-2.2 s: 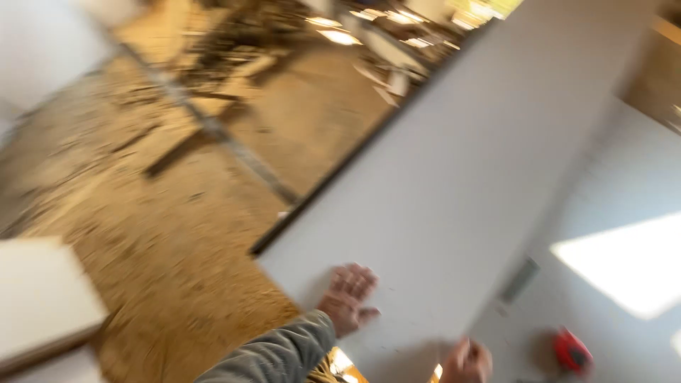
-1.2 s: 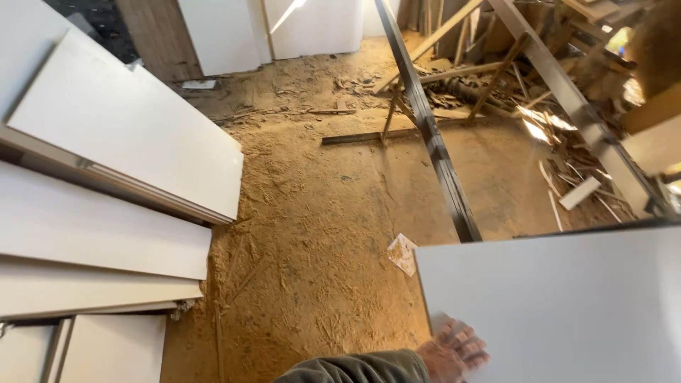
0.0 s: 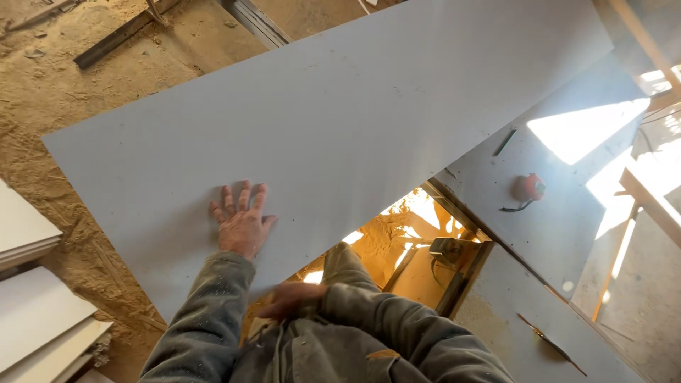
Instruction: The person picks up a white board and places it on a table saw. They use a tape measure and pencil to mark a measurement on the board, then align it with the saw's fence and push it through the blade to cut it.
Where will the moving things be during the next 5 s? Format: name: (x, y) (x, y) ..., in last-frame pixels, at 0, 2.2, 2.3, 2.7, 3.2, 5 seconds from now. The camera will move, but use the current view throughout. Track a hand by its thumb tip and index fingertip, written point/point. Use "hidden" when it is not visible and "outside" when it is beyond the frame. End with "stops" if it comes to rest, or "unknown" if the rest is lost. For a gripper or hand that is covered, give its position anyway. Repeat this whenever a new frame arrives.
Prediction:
large long white board: (330, 133) (364, 57) (369, 43) (312, 53) (252, 15) outside
left hand: (277, 217)/(262, 185) outside outside outside outside unknown

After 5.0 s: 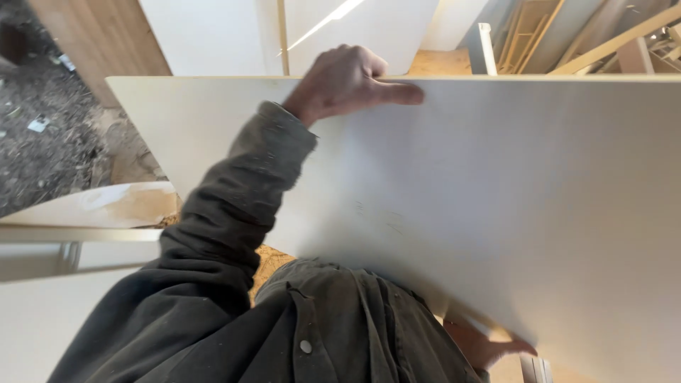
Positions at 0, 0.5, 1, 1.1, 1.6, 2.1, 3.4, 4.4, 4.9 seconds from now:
large long white board: (436, 191) (415, 57) outside outside outside outside outside outside outside
left hand: (417, 106)/(359, 97) outside outside outside outside outside outside outside outside

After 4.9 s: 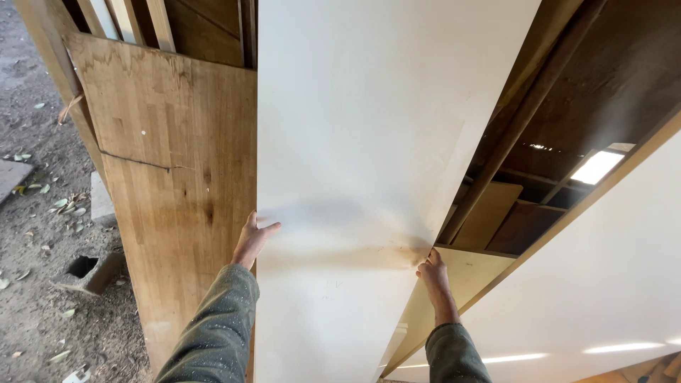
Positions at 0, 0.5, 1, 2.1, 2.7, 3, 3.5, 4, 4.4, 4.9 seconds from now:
large long white board: (356, 170) (356, 192) (344, 208) (344, 208) hidden hidden hidden hidden hidden hidden
left hand: (279, 226)/(263, 210) (307, 243)/(281, 224) outside/(300, 370) outside outside unknown
right hand: (422, 268)/(424, 246) (413, 277)/(428, 254) outside outside outside unknown

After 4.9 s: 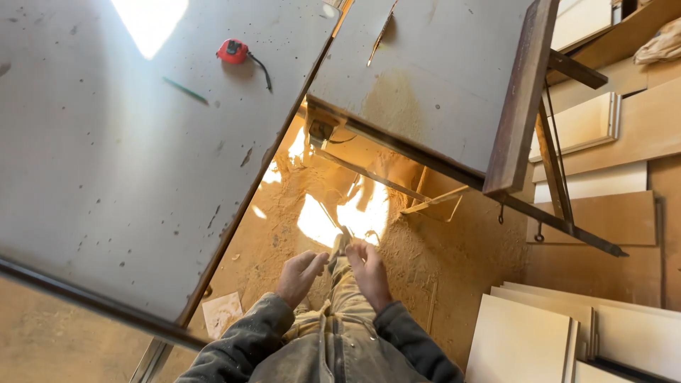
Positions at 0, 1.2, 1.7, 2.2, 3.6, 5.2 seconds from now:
left hand: (324, 256)/(325, 263) (339, 129)/(338, 135) (329, 123)/(328, 128) (300, 116)/(300, 125) (207, 109)/(200, 112) (266, 251)/(264, 261)
right hand: (351, 247)/(355, 247) (380, 105)/(398, 82) (333, 86)/(344, 58) (288, 118)/(278, 89) (199, 88)/(207, 79) unknown

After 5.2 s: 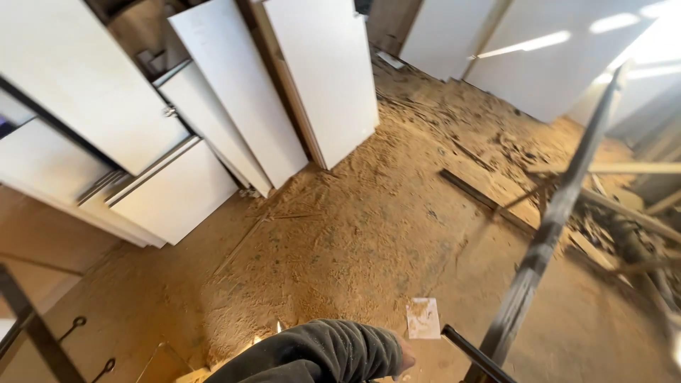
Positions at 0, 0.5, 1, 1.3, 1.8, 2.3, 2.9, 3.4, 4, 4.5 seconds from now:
left hand: (394, 381)/(395, 368) (371, 351)/(368, 337) (361, 330)/(358, 315) (349, 334)/(345, 318) (347, 340)/(340, 325) (352, 341)/(345, 328) (346, 331)/(340, 315) (344, 311)/(341, 300) (367, 258)/(362, 249) (357, 215)/(351, 209)

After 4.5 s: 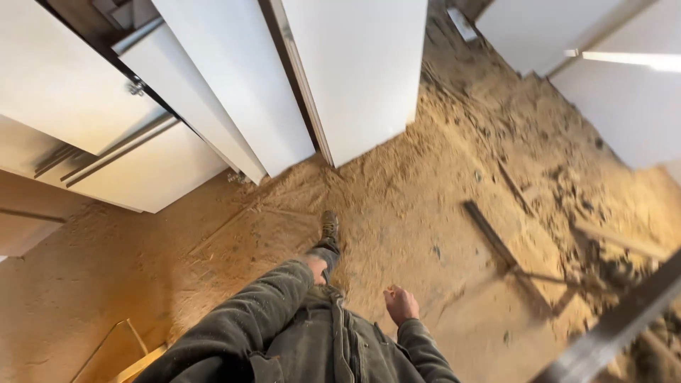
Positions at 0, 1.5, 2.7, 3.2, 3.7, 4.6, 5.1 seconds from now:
shorter white board: (360, 64) outside (392, 23) (388, 24) (338, 67) (310, 335) (339, 323)
left hand: (323, 284)/(322, 267) outside (315, 23)/(314, 40) (294, 53)/(303, 63) (265, 188)/(261, 183) outside outside
right hand: (385, 291)/(388, 290) outside outside outside unknown

